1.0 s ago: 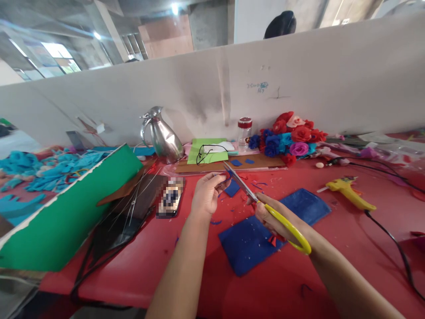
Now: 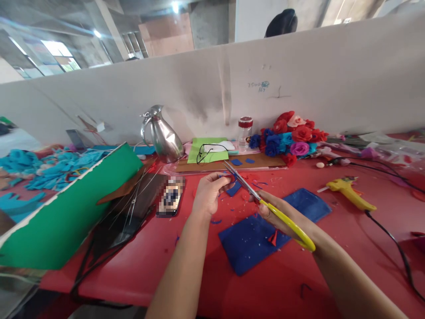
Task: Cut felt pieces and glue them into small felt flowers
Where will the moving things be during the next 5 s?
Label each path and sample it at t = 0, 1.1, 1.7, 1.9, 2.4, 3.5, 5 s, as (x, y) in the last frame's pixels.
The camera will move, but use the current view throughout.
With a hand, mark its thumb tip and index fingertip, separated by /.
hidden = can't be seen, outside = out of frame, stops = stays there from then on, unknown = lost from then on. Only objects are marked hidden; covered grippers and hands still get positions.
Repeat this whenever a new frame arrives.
scissors with yellow and orange handles: (268, 206) (272, 199) (281, 197) (294, 196) stops
bunch of small blue felt petals: (230, 179) (229, 177) (239, 183) (250, 185) (255, 189) (251, 191) (255, 190)
left hand: (231, 180)/(228, 179) (231, 177)/(227, 178) (249, 186)/(244, 184) (252, 189)/(248, 185) (259, 195)/(256, 180) (245, 185)/(246, 186) (255, 190)/(251, 190)
right hand: (256, 207)/(251, 208) (257, 198)/(258, 199) (278, 193)/(277, 189) (263, 189)/(256, 187) (260, 190)/(259, 192) (259, 190)/(258, 192) (257, 191)/(257, 193)

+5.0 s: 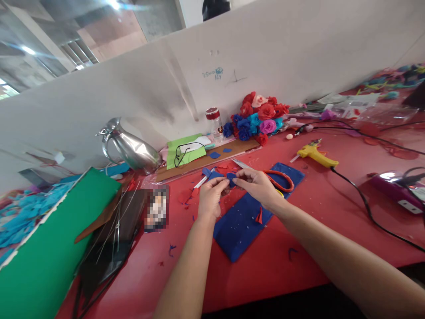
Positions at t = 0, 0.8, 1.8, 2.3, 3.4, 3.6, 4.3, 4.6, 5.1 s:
bunch of small blue felt petals: (231, 179) (233, 173) (235, 173) (234, 172) (235, 171) (237, 172) (240, 171) (246, 172) (237, 176)
left hand: (231, 180)/(228, 180) (227, 180)/(224, 180) (237, 187)/(231, 172) (228, 176)/(224, 178) (234, 186)/(228, 171) (235, 185)/(233, 177) (232, 184)/(226, 169) (228, 175)/(227, 172) (241, 184)/(237, 176)
right hand: (233, 180)/(235, 181) (240, 171)/(245, 175) (241, 169)/(244, 172) (242, 169)/(245, 172) (244, 166)/(248, 169) (245, 166)/(248, 168) (249, 162)/(252, 165) (248, 162)/(252, 165) (243, 166)/(248, 169)

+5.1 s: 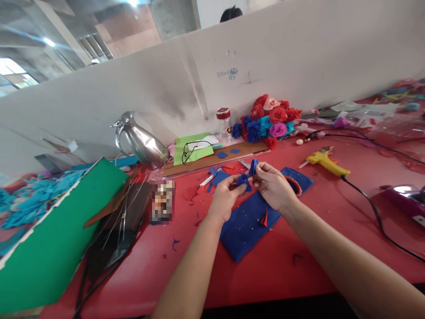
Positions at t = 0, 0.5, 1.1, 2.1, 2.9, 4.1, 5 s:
bunch of small blue felt petals: (246, 176) (246, 175) (245, 176) (240, 180) (236, 184) (233, 185) (245, 181)
left hand: (250, 185)/(245, 177) (246, 182)/(240, 181) (237, 173)/(236, 177) (238, 178)/(239, 178) (233, 182)/(231, 178) (234, 186)/(231, 181) (247, 184)/(239, 187)
right hand: (254, 167)/(257, 170) (253, 166)/(257, 169) (252, 168)/(255, 170) (240, 177)/(245, 179) (238, 188)/(236, 187) (243, 187)/(239, 191) (246, 173)/(247, 176)

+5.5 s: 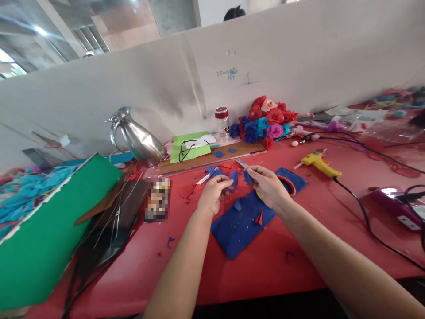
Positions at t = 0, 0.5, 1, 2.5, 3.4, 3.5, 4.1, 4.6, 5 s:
bunch of small blue felt petals: (240, 179) (236, 178) (235, 177) (230, 184) (234, 184) (234, 184) (233, 186) (238, 186) (234, 188)
left hand: (235, 182)/(229, 182) (234, 179)/(228, 181) (232, 181)/(226, 179) (230, 175)/(225, 177) (237, 179)/(235, 179) (236, 181)/(236, 182) (236, 187)/(235, 183) (240, 187)/(240, 186) (235, 179)/(230, 181)
right hand: (247, 169)/(247, 172) (245, 172)/(245, 173) (238, 178)/(241, 180) (235, 182)/(238, 187) (238, 182)/(235, 187) (239, 183)/(236, 188) (236, 179)/(236, 181) (249, 166)/(238, 169) (235, 181)/(237, 185)

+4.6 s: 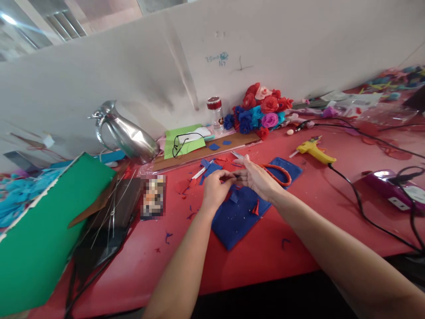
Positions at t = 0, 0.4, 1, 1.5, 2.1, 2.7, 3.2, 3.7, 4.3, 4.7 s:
left hand: (235, 179)/(235, 179) (229, 172)/(225, 174) (220, 168)/(219, 173) (232, 173)/(230, 166) (230, 171)/(228, 171) (229, 174)/(224, 169) (229, 175)/(225, 170) (220, 175)/(218, 168) (224, 176)/(224, 170) (229, 178)/(228, 169)
right hand: (244, 157)/(233, 161) (230, 174)/(232, 177) (233, 168)/(236, 173) (232, 169)/(237, 169) (231, 172)/(230, 173) (233, 172)/(229, 172) (232, 174)/(229, 175) (241, 167)/(241, 173) (236, 173)/(233, 171) (234, 177)/(230, 178)

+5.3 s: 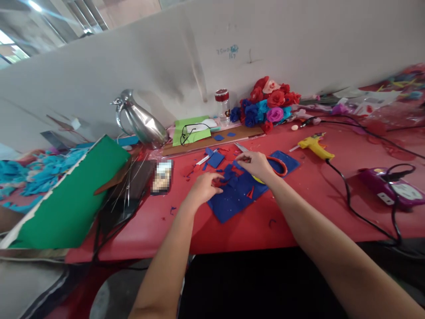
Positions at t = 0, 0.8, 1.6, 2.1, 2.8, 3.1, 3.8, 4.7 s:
bunch of small blue felt petals: (230, 175) (232, 174) (233, 168) stops
folded blue felt square: (215, 159) (215, 159) (216, 158) (214, 159) (210, 155) (221, 152) (241, 151) (257, 144)
left hand: (222, 191)/(225, 179) (224, 179)/(225, 172) (217, 166)/(218, 159) (210, 164)/(208, 161) (207, 157)/(204, 154) (218, 155)/(216, 153) (217, 156)/(220, 155) (199, 152)/(201, 152)
right hand: (240, 163)/(235, 161) (237, 158)/(238, 158) (239, 169)/(232, 160) (237, 161)/(233, 159) (242, 159)/(235, 158) (231, 158)/(230, 150) (242, 148)/(245, 151) (254, 141)/(257, 147)

